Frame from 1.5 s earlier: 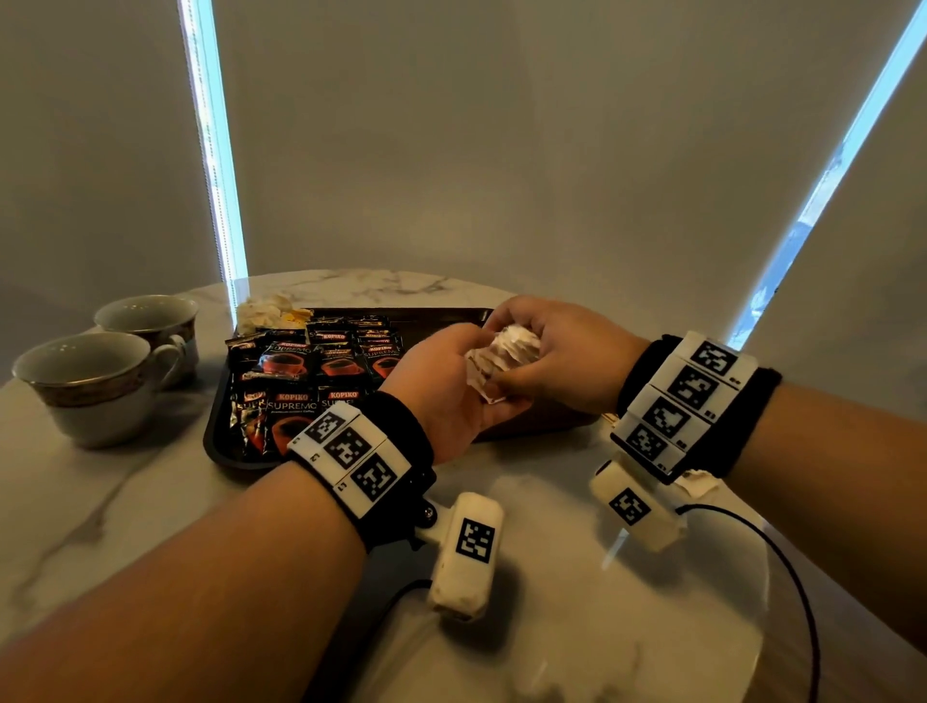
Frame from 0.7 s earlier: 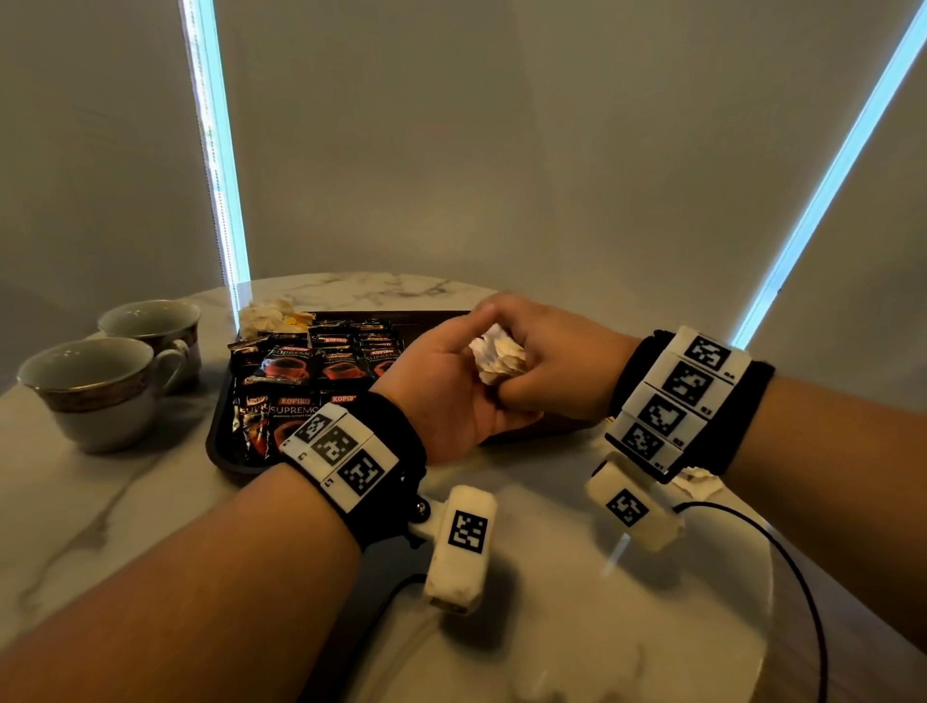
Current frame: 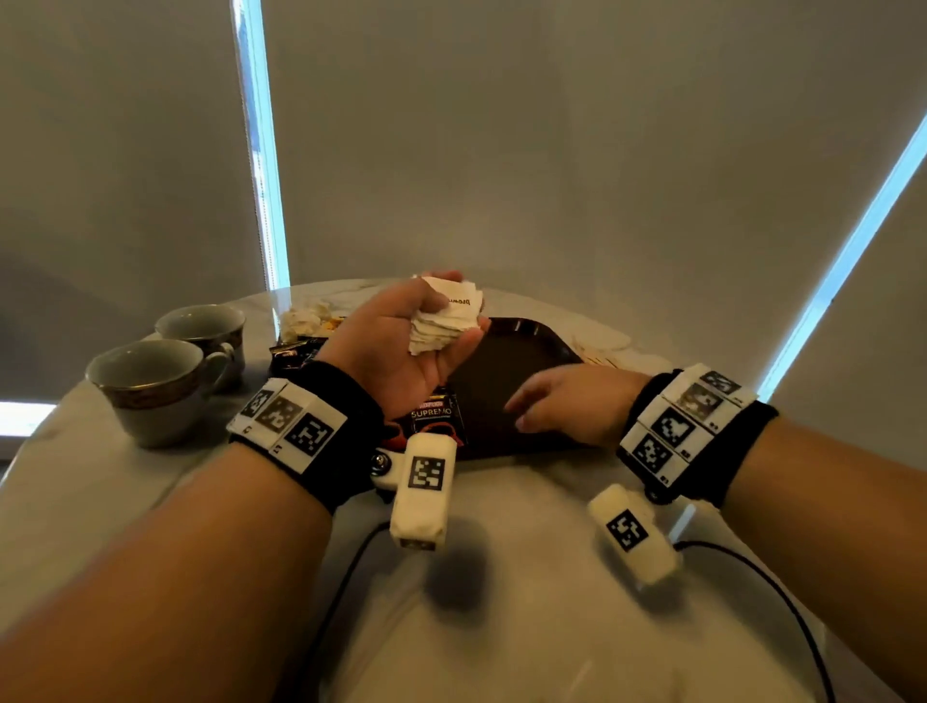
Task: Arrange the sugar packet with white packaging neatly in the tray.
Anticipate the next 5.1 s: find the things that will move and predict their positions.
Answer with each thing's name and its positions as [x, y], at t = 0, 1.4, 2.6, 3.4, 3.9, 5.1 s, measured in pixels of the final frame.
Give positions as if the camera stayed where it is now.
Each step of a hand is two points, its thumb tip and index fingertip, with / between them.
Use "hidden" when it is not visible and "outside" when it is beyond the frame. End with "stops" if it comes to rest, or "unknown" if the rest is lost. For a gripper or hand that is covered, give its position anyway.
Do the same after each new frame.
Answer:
bunch of white sugar packets: [445, 315] [408, 319] [378, 321] [358, 311] [358, 312] [373, 318]
dark brown tray: [442, 388] [440, 456] [415, 451] stops
white sugar packet: hidden hidden [440, 287] [459, 320] [451, 365] [438, 368]
left hand: [445, 305]/[466, 280] [403, 305]/[421, 285] [381, 306]/[389, 285] [361, 291]/[362, 280] [361, 297]/[366, 278] [368, 310]/[385, 284]
right hand: [522, 413]/[505, 408] [481, 493]/[486, 494] [441, 294]/[432, 281] [473, 323]/[475, 319] [476, 369]/[468, 365] [472, 320]/[468, 324]

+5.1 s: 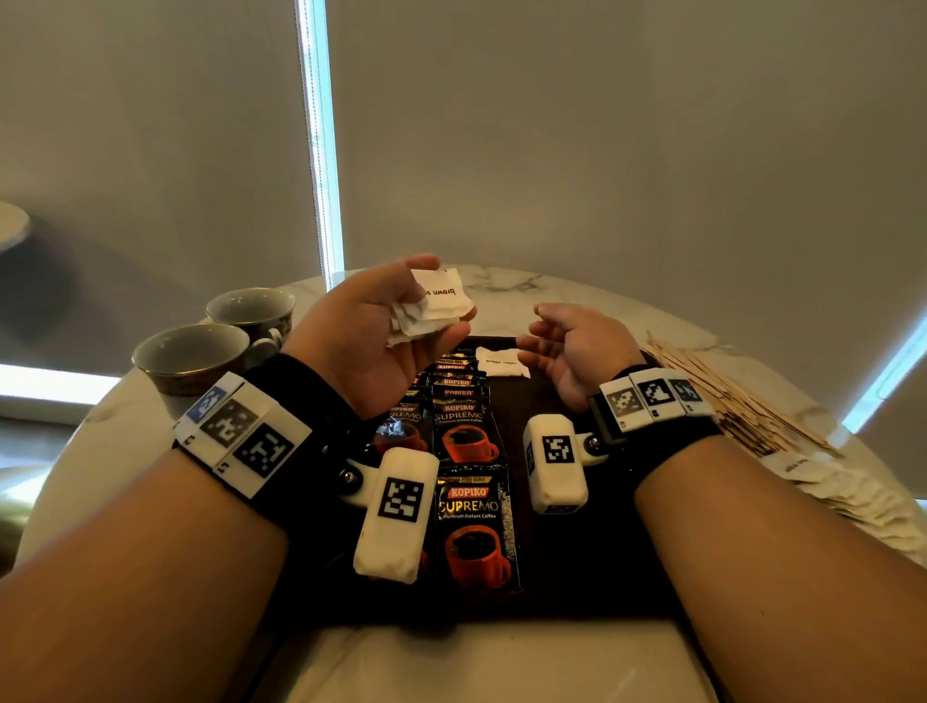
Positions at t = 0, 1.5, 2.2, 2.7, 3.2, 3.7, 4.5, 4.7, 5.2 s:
white sugar packet: hidden [477, 281] [487, 297] [554, 313] [548, 355] [546, 358] [540, 365] stops
left hand: [424, 295]/[444, 266] [453, 278]/[451, 273] [446, 267]/[449, 277] [425, 256]/[434, 272] stops
right hand: [537, 310]/[532, 314] [492, 298]/[489, 295] [499, 310]/[492, 296] [567, 326]/[557, 315] [571, 370]/[558, 365] [568, 358]/[562, 360] [560, 349]/[561, 353] [554, 343]/[552, 344] [550, 335]/[552, 340]

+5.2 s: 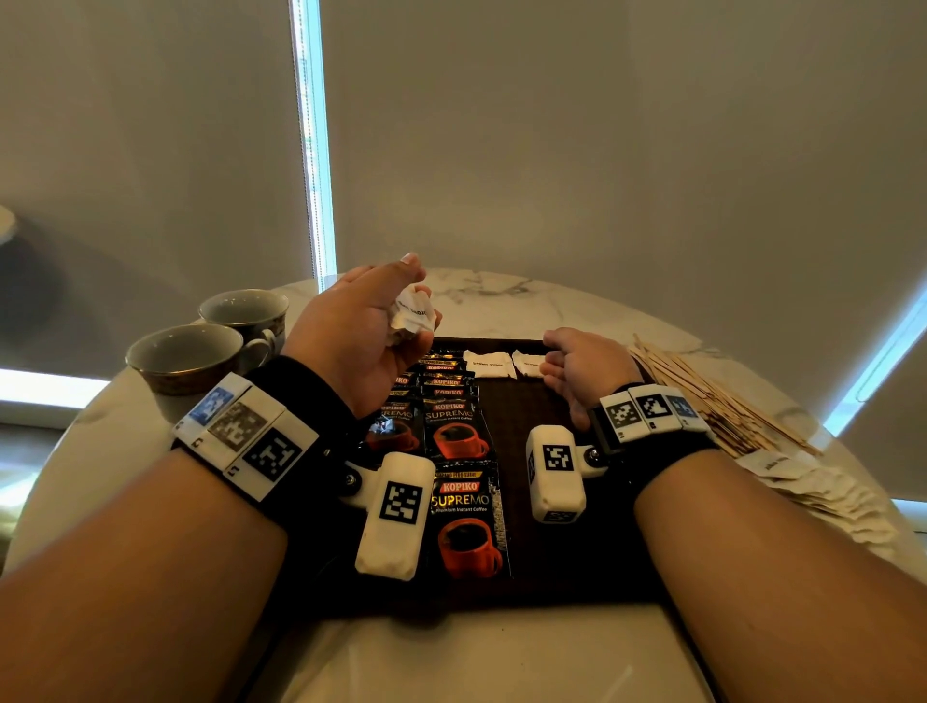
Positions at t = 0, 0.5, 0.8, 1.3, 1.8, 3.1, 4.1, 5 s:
bunch of white sugar packets: [410, 313] [410, 312] [434, 311] [427, 319] [429, 323] [421, 317] stops
white sugar packet: hidden hidden [451, 300] [491, 302] [469, 296] [494, 369] [490, 363] [483, 367]
left hand: [413, 255]/[423, 274] [418, 266]/[433, 276] [432, 299]/[449, 266] [449, 281]/[453, 276] [454, 288]/[444, 288] [435, 270]/[432, 277] stops
right hand: [540, 337]/[542, 342] [554, 318]/[546, 323] [514, 286]/[503, 300] [503, 301]/[501, 290] [469, 323]/[474, 310] [519, 379]/[502, 360] [517, 373]/[512, 362] [507, 358]/[496, 366]

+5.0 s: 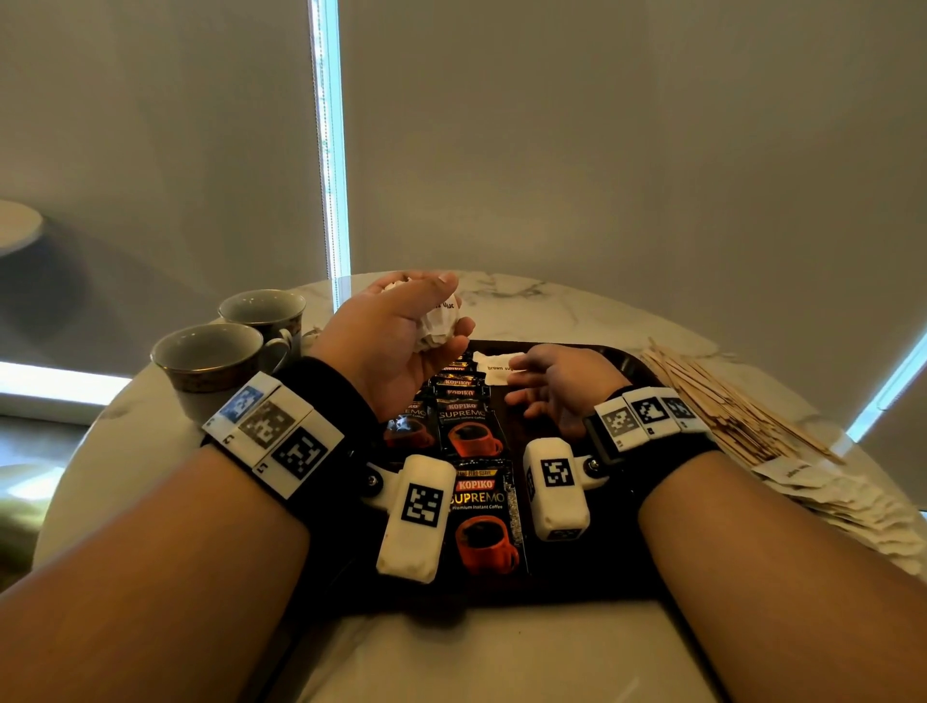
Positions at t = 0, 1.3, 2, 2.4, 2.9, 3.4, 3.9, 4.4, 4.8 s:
white sugar packet: hidden hidden [482, 307] [511, 316] [490, 308] [565, 339] [553, 368] [550, 368] [532, 368]
left hand: [452, 275]/[449, 282] [452, 273]/[451, 285] [468, 315]/[479, 287] [482, 288]/[477, 293] [464, 290]/[459, 293] [451, 282]/[450, 290] stops
right hand: [522, 361]/[510, 368] [534, 344]/[513, 355] [488, 321]/[488, 318] [515, 294]/[506, 296] [494, 321]/[500, 312] [576, 342]/[570, 336] [572, 371]/[558, 371] [571, 367]/[568, 364] [570, 349]/[566, 355]

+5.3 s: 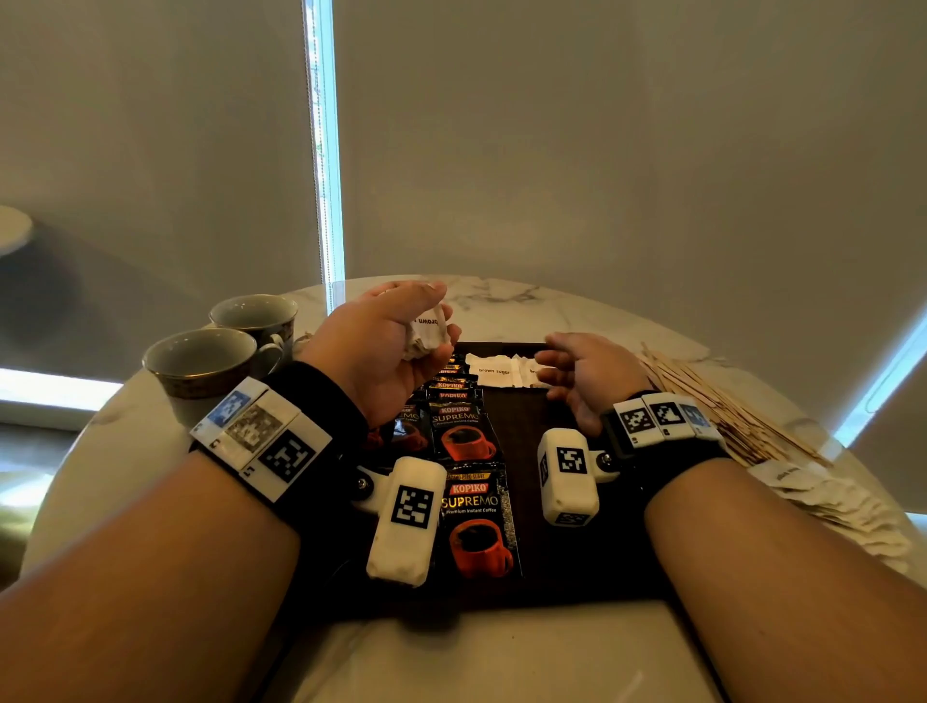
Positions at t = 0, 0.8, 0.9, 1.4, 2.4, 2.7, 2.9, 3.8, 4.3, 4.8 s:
white sugar packet: hidden hidden hidden hidden hidden hidden hidden hidden [483, 303] [485, 324]
left hand: [443, 284]/[442, 293] [443, 285]/[443, 292] [442, 285]/[443, 293] [442, 285]/[444, 293] [441, 284]/[442, 293] [441, 284]/[442, 293] [441, 284]/[443, 293] [434, 292]/[449, 297] [454, 313]/[468, 290] [464, 319]/[458, 307]
right hand: [552, 335]/[546, 345] [509, 322]/[483, 371] [509, 321]/[483, 372] [536, 317]/[510, 359] [544, 306]/[522, 360] [548, 310]/[527, 363] [545, 309]/[524, 362] [548, 302]/[516, 352] [495, 318]/[499, 313] [488, 305]/[491, 301]

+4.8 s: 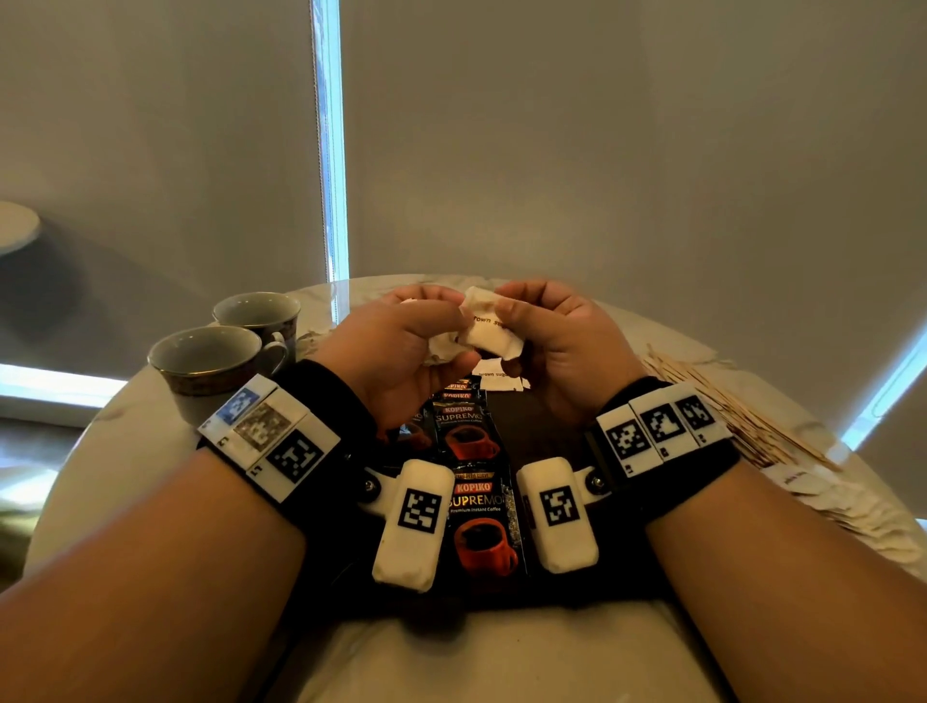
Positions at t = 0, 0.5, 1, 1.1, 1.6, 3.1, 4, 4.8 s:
white sugar packet: [491, 323] [536, 343] [505, 376] [503, 377] [501, 373] [501, 376] [502, 387] [502, 387]
left hand: [470, 319]/[464, 306] [445, 288]/[443, 291] [446, 289]/[446, 293] [446, 289]/[446, 294] [446, 289]/[446, 293] [454, 288]/[450, 297] [478, 314]/[481, 302] [481, 295]/[476, 300]
right hand: [495, 304]/[497, 301] [548, 350]/[544, 342] [528, 385]/[509, 370] [526, 386]/[508, 369] [521, 382]/[509, 364] [524, 371]/[518, 368] [509, 325]/[509, 316] [518, 315]/[516, 307]

